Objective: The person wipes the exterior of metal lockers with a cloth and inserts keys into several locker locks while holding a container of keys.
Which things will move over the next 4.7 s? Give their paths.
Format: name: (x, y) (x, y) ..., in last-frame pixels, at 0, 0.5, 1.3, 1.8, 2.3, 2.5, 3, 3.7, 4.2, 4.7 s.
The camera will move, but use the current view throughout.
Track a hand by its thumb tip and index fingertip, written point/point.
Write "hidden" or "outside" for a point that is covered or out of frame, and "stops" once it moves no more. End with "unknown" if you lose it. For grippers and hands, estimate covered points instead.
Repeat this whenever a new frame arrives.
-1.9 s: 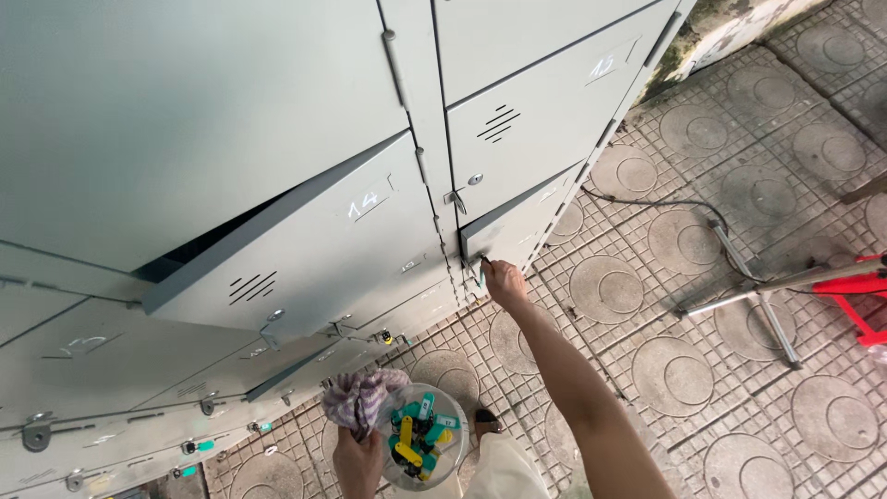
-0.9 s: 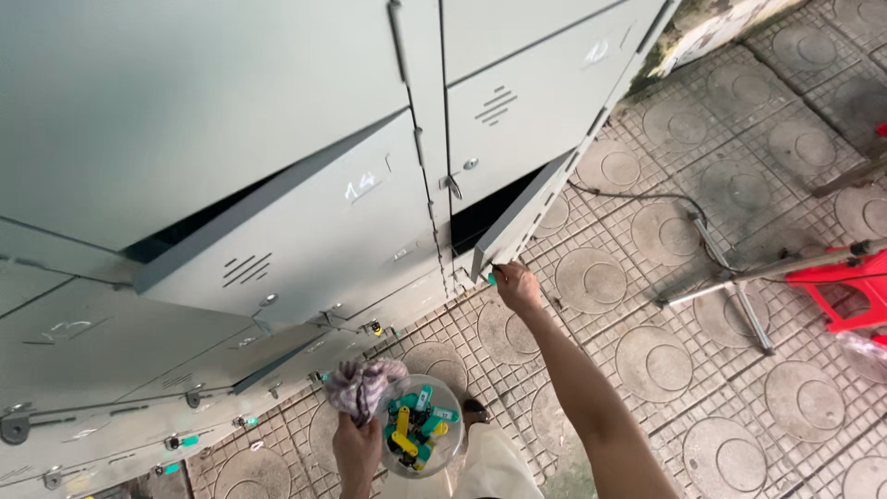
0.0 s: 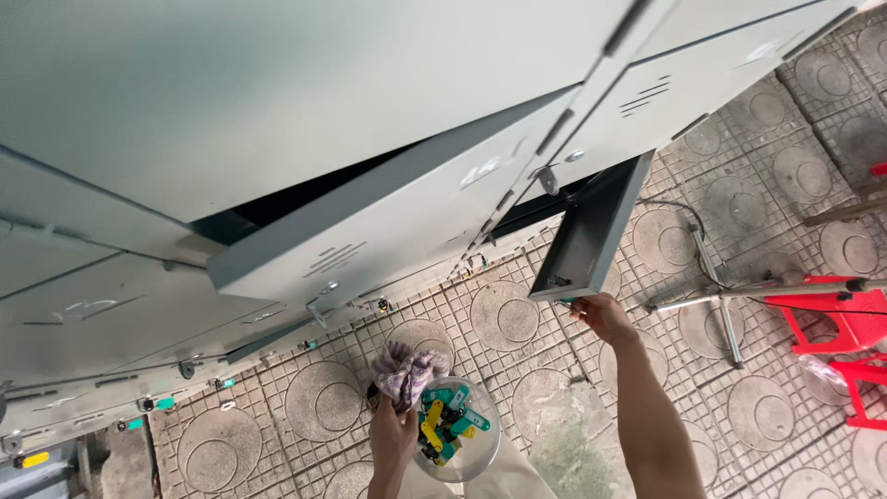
purple checked cloth: (405, 373) (378, 379) (442, 351) (535, 345) (574, 349) (612, 364) (582, 341) (533, 342) (488, 350) (491, 357)
clear plastic container of keys: (455, 428) (428, 433) (477, 420) (540, 432) (551, 423) (592, 436) (578, 425) (549, 412) (503, 419) (506, 425)
grey metal locker door: (592, 230) (572, 229) (610, 239) (628, 234) (628, 234) (628, 234) (608, 234) (598, 235) (598, 234) (611, 236)
key with green tag: (570, 301) (530, 289) (598, 297) (644, 302) (644, 302) hidden hidden hidden hidden hidden
left hand: (412, 405)/(399, 389) (383, 411)/(370, 393) (443, 386)/(433, 367) (517, 378)/(514, 358) (573, 345)/(550, 348) (564, 298)/(557, 299) (573, 294)/(573, 286) (564, 298)/(568, 297) (564, 299)/(569, 300) (567, 305)/(569, 305)
right hand: (584, 288)/(570, 291) (550, 280)/(539, 285) (624, 313)/(617, 320) (571, 388)/(567, 361) (584, 375)/(582, 373) (629, 397)/(622, 395) (604, 374)/(598, 376) (546, 370)/(544, 347) (616, 339)/(612, 332) (601, 326)/(604, 303)

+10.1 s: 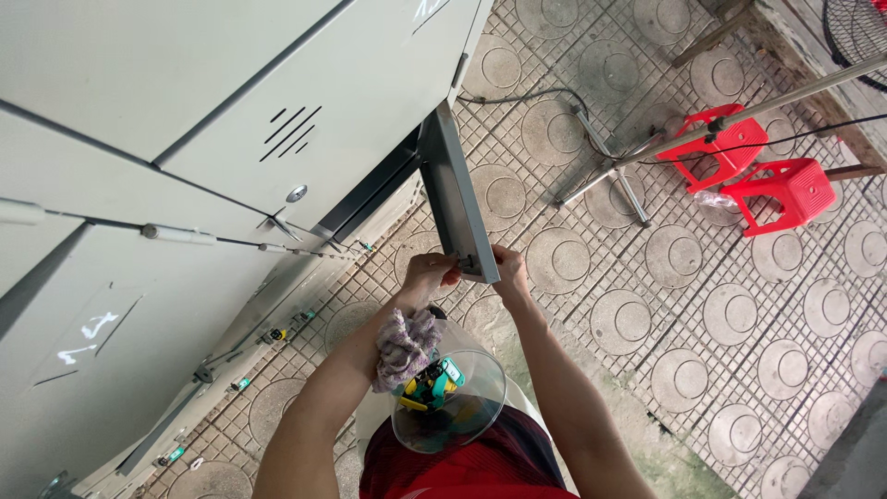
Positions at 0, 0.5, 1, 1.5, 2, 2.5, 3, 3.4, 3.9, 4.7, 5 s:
purple checked cloth: (406, 347) (406, 356) (402, 357) (404, 355) (397, 357) (396, 359) (396, 361) (391, 366) (326, 420) (274, 467) (278, 467)
clear plastic container of keys: (448, 398) (450, 404) (448, 404) (449, 403) (446, 404) (445, 402) (444, 402) (443, 402) (396, 424) (350, 457) (352, 455)
grey metal locker door: (456, 195) (455, 197) (459, 197) (453, 198) (451, 200) (454, 201) (453, 202) (448, 202) (398, 201) (331, 241) (346, 247)
key with green tag: hidden hidden hidden hidden hidden hidden hidden hidden (413, 272) (356, 244) (395, 267)
left hand: (453, 259)/(456, 267) (452, 263)/(454, 264) (453, 262)/(453, 274) (440, 254)/(445, 284) (444, 261)/(453, 275) (444, 263)/(447, 281) (443, 263)/(445, 274) (430, 265)/(432, 271) (385, 324)/(387, 331) (333, 362)/(336, 371) (330, 366)/(334, 376)
right hand: (479, 253)/(478, 250) (479, 252)/(478, 248) (476, 251)/(476, 246) (473, 257)/(472, 251) (472, 262)/(469, 261) (474, 260)/(472, 260) (473, 262)/(470, 261) (464, 264)/(461, 262) (416, 256)/(417, 274) (361, 251)/(363, 249) (393, 265)/(398, 276)

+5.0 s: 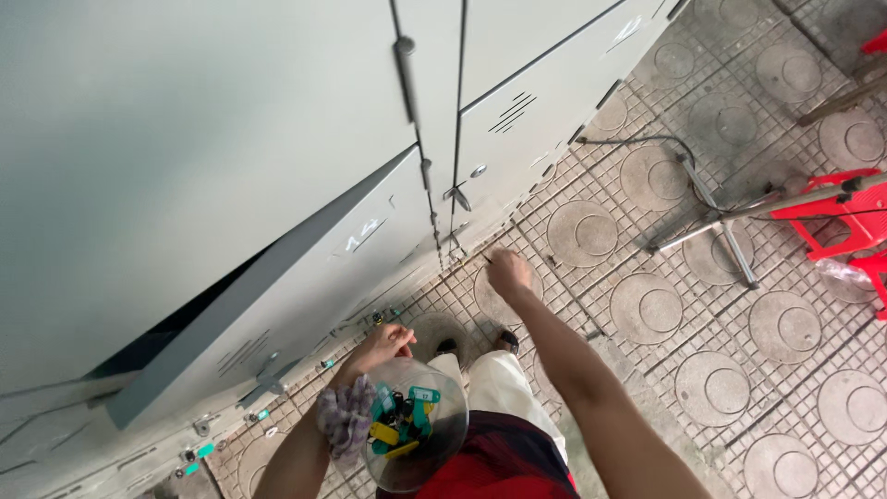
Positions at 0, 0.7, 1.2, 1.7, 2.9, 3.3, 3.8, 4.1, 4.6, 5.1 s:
purple checked cloth: (345, 416) (425, 379) (455, 428) outside outside outside outside outside outside outside
clear plastic container of keys: (413, 424) (481, 401) (527, 431) outside outside outside outside outside outside outside
key with green tag: (489, 258) (482, 367) hidden hidden hidden hidden hidden hidden hidden hidden
left hand: (410, 335)/(409, 347) (473, 313)/(470, 325) (467, 336)/(466, 326) outside outside outside outside outside outside outside
right hand: (488, 255)/(490, 267) (471, 409)/(450, 368) (486, 443)/(455, 442) outside outside (157, 483)/(163, 480) outside outside outside outside

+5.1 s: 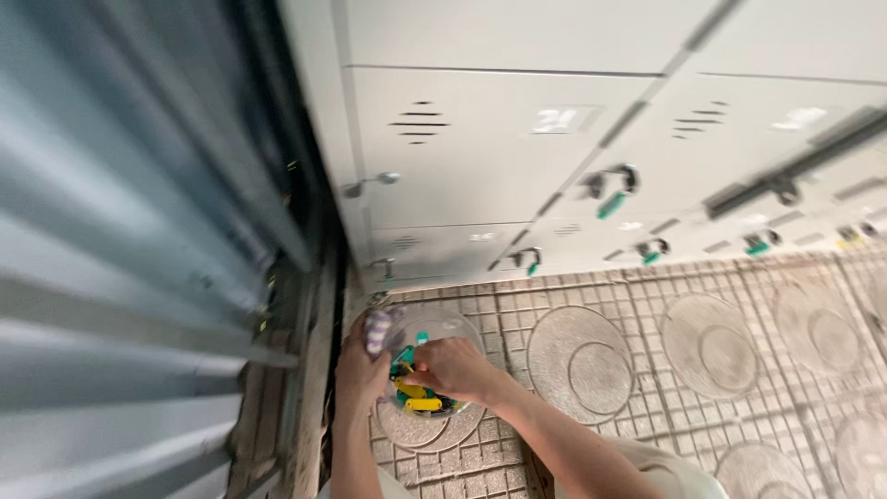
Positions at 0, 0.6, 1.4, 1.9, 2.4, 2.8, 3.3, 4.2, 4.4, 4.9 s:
purple checked cloth: (380, 330) (363, 338) (358, 335) (444, 297) (529, 290) (558, 279) (534, 305) (506, 324) (513, 315) (558, 311)
clear plastic container of keys: (431, 367) (410, 376) (408, 367) (491, 340) (572, 341) (612, 320) (579, 354) (541, 371) (554, 358) (598, 357)
key with green tag: hidden (404, 268) (392, 288) (489, 309) hidden hidden hidden hidden hidden hidden
key with green tag: (617, 195) (617, 195) (617, 195) (617, 195) (769, 198) (792, 191) (603, 349) hidden hidden hidden
key with green tag: (532, 262) (532, 262) (532, 262) (532, 262) (532, 262) (532, 262) (532, 262) (579, 296) (594, 296) hidden
left hand: (382, 350)/(364, 310) (369, 360)/(342, 324) (365, 360)/(337, 321) (444, 325)/(426, 278) (526, 316)/(513, 265) (560, 300)/(539, 255) (533, 332)/(518, 281) (505, 347)/(491, 299) (514, 342)/(498, 293) (558, 335)/(553, 296)
right hand: (405, 379)/(420, 373) (393, 271)/(409, 272) (407, 300)/(411, 305) (495, 323)/(496, 324) (691, 188)/(691, 195) (700, 195)/(698, 218) (584, 349)/(584, 347) (578, 294)/(580, 308) (601, 303)/(595, 311) (708, 313)/(703, 315)

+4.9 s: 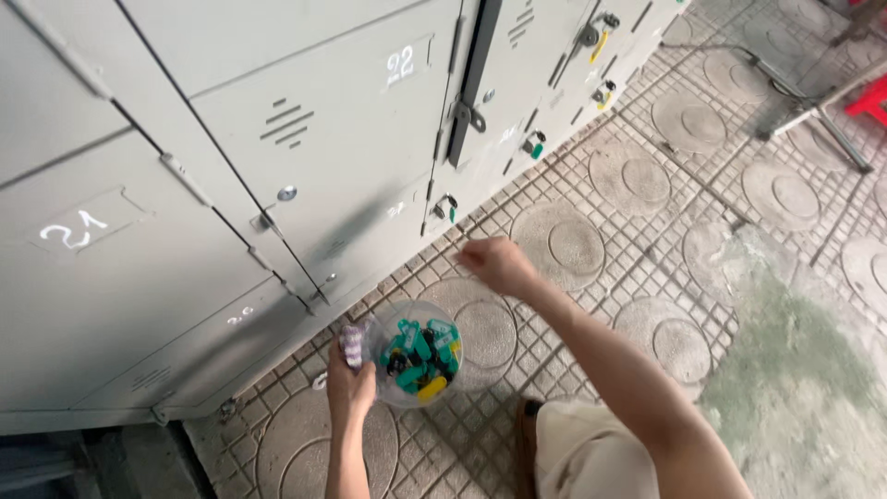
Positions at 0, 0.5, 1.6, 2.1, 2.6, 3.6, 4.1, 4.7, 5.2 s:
purple checked cloth: (353, 344) (404, 303) (450, 213) (491, 122) (521, 93) (512, 104) (513, 141) (479, 141) (472, 145)
clear plastic container of keys: (414, 355) (459, 310) (495, 229) (538, 154) (564, 126) (555, 129) (546, 184) (519, 176) (510, 178)
key with green tag: (449, 208) (434, 226) (495, 199) hidden hidden hidden hidden hidden hidden
key with yellow tag: (603, 36) (603, 36) (603, 36) (603, 36) (552, 12) (600, 64) (579, 141) (534, 168) (523, 170)
key with green tag: (536, 146) (536, 146) (536, 146) (536, 146) (536, 146) (536, 146) (536, 146) (496, 140) (480, 158)
left hand: (365, 366)/(342, 333) (416, 322)/(382, 293) (455, 226)/(433, 202) (492, 135)/(474, 113) (523, 110)/(500, 78) (514, 115)/(491, 97) (514, 148)/(502, 136) (476, 153)/(465, 129) (467, 159)/(453, 134)
right hand: (455, 265)/(460, 265) (434, 224)/(444, 223) (517, 175)/(518, 184) (584, 48)/(579, 55) outside/(549, 11) (601, 63)/(597, 66) (580, 141)/(574, 144) (517, 115)/(517, 115) (497, 146)/(499, 150)

